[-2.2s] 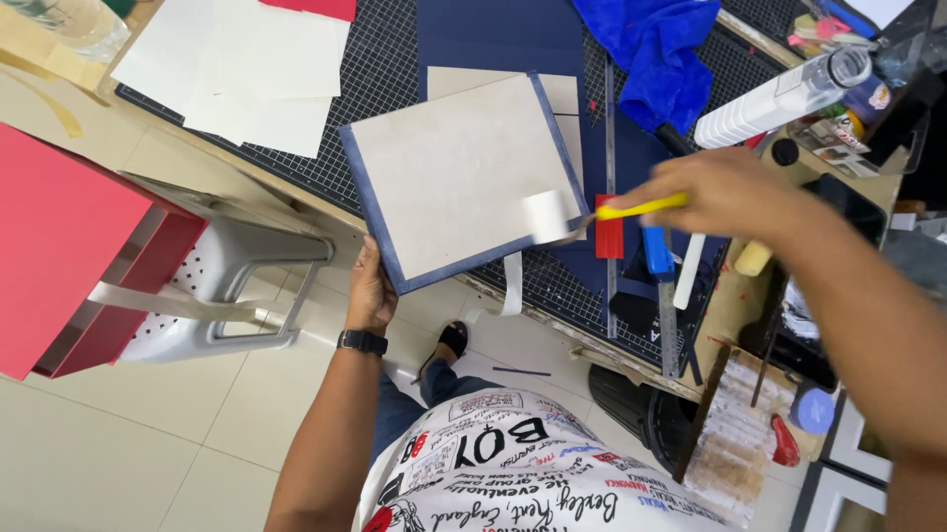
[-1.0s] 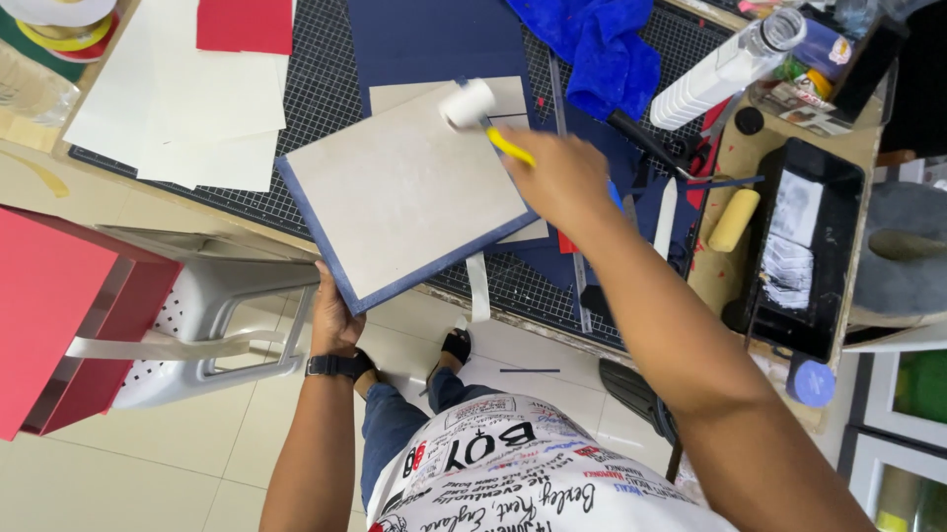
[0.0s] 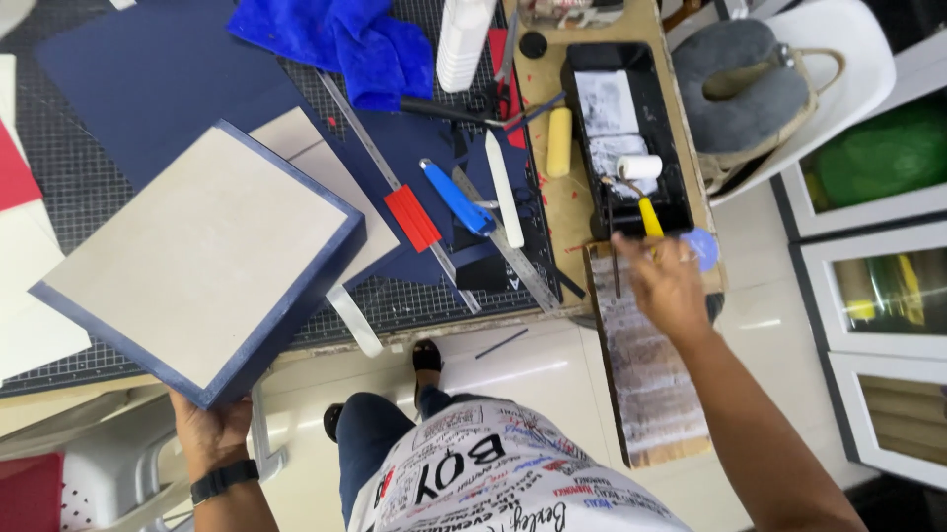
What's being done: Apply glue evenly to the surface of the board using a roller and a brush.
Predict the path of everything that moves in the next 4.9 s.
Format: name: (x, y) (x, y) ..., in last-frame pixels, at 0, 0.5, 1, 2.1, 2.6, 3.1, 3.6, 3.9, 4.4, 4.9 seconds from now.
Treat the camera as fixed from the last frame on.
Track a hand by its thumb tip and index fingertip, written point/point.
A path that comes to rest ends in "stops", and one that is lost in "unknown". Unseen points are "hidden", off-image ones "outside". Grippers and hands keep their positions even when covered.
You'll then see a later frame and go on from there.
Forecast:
navy-edged box with grey board face: (198, 262) (204, 251) (213, 248) (216, 246) (216, 249) (215, 246) (216, 244) (213, 244) (215, 242) (257, 234)
thin brown glue brush: (613, 244) (563, 114) outside outside outside (551, 5) (559, 10) outside outside (103, 271)
left hand: (186, 352)/(210, 334) (149, 332)/(177, 311) (124, 337)/(177, 311) (130, 336)/(181, 320) (131, 339)/(179, 319) (128, 338)/(178, 318) (128, 337)/(179, 312) (128, 338)/(180, 309) (132, 342)/(180, 308) (197, 329)/(215, 316)
right hand: (630, 267)/(613, 239) (685, 116)/(670, 124) outside outside outside (592, 28)/(578, 19) (591, 23)/(578, 18) (598, 13)/(565, 10) outside (83, 276)/(97, 277)

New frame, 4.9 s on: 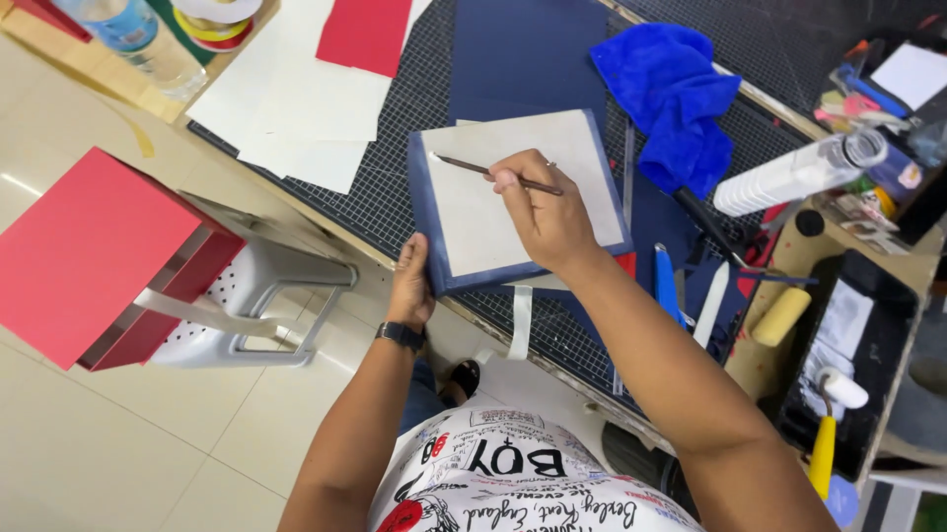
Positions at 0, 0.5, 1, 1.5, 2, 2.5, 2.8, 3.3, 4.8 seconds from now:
thin brown glue brush: (497, 174) (459, 166) (446, 139) (464, 209) (465, 290) (526, 308) (557, 274) (609, 257) outside
right hand: (502, 173)/(493, 175) (447, 162)/(450, 163) (433, 132)/(442, 141) (453, 213)/(460, 220) (468, 312)/(465, 319) (518, 311)/(505, 309) (558, 269)/(538, 273) (618, 250)/(598, 253) outside

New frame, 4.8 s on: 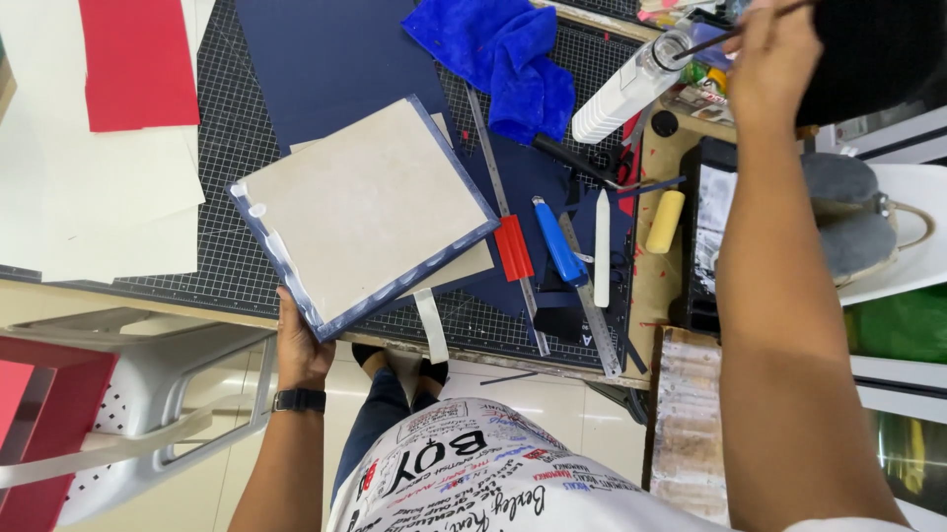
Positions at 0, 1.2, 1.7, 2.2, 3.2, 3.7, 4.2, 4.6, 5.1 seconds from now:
navy-edged box with grey board face: (365, 214) (363, 214) (363, 212) (366, 215) (372, 217) (376, 220) (374, 221) (384, 217) (392, 214)
thin brown glue brush: (744, 28) (728, 81) (724, 74) (503, 102) (504, 165) (551, 254) (562, 277) (377, 200) (307, 208)
right hand: (768, 2)/(753, 14) (771, 97)/(752, 96) (774, 87)/(740, 90) (510, 91)/(498, 94) (499, 153)/(488, 162) (551, 245)/(536, 248) (567, 269)/(552, 276) (367, 190)/(358, 202) (287, 204)/(299, 218)

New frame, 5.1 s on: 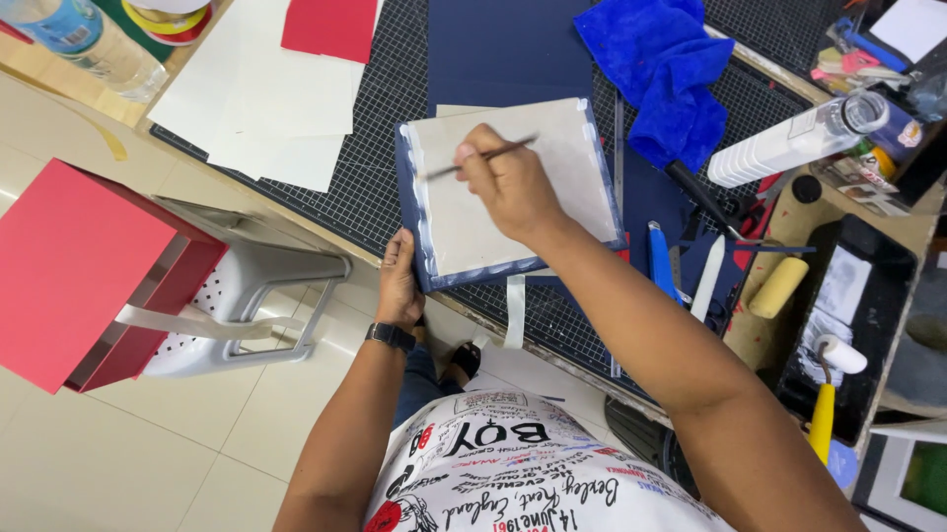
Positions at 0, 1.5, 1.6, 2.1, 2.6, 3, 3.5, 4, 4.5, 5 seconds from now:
thin brown glue brush: (478, 158) (602, 174) (541, 135) (516, 101) (568, 80) (671, 111) outside outside outside (919, 143)
right hand: (466, 149)/(465, 166) (606, 165)/(588, 166) (540, 128)/(527, 131) (517, 90)/(505, 99) (558, 72)/(550, 82) (667, 97)/(657, 108) (937, 87)/(926, 105) outside outside/(941, 145) outside/(929, 165)

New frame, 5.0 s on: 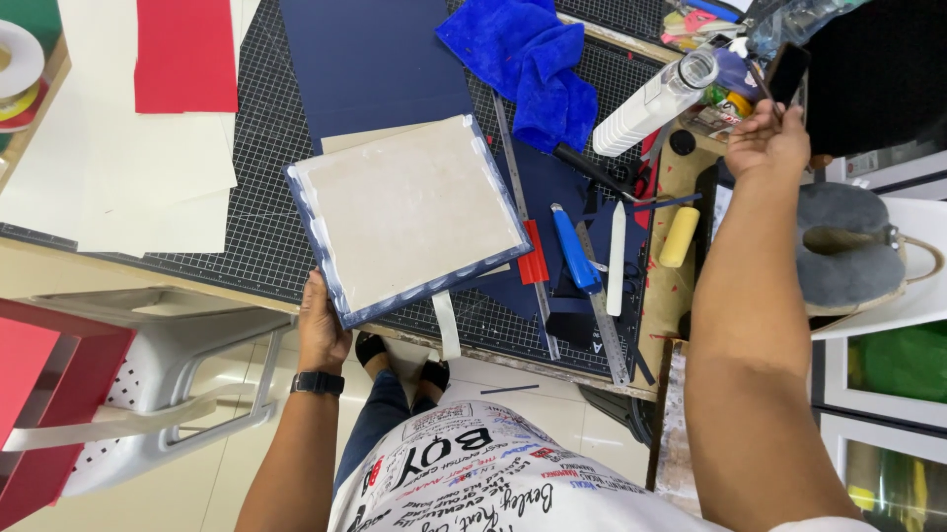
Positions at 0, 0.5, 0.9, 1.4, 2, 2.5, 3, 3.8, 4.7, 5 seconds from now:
thin brown glue brush: (765, 86) (628, 80) (411, 117) (521, 98) (402, 114) (352, 109) (337, 109) (341, 104) (410, 108) (429, 99)
right hand: (799, 103)/(778, 103) (640, 74)/(639, 78) (408, 109)/(402, 116) (517, 84)/(515, 94) (393, 106)/(387, 118) (340, 97)/(337, 115) (326, 104)/(322, 121) (327, 97)/(323, 114) (398, 101)/(396, 114) (418, 89)/(415, 104)

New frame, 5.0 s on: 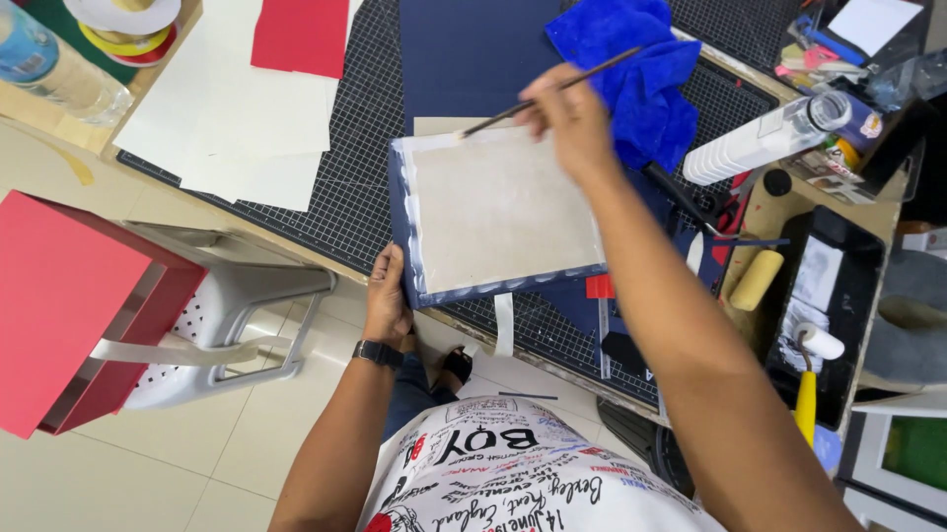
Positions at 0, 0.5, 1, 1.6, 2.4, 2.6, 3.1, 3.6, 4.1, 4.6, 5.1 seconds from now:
thin brown glue brush: (547, 92) (569, 94) (589, 101) (644, 96) (590, 102) (656, 101) (696, 95) (636, 96) (586, 99) (574, 101) (676, 113)
right hand: (540, 80)/(532, 94) (562, 82)/(557, 94) (582, 90)/(572, 102) (629, 87)/(618, 99) (585, 93)/(571, 107) (649, 91)/(638, 102) (692, 83)/(677, 93) (628, 84)/(617, 94) (579, 89)/(566, 101) (570, 92)/(556, 103) (661, 102)/(654, 113)

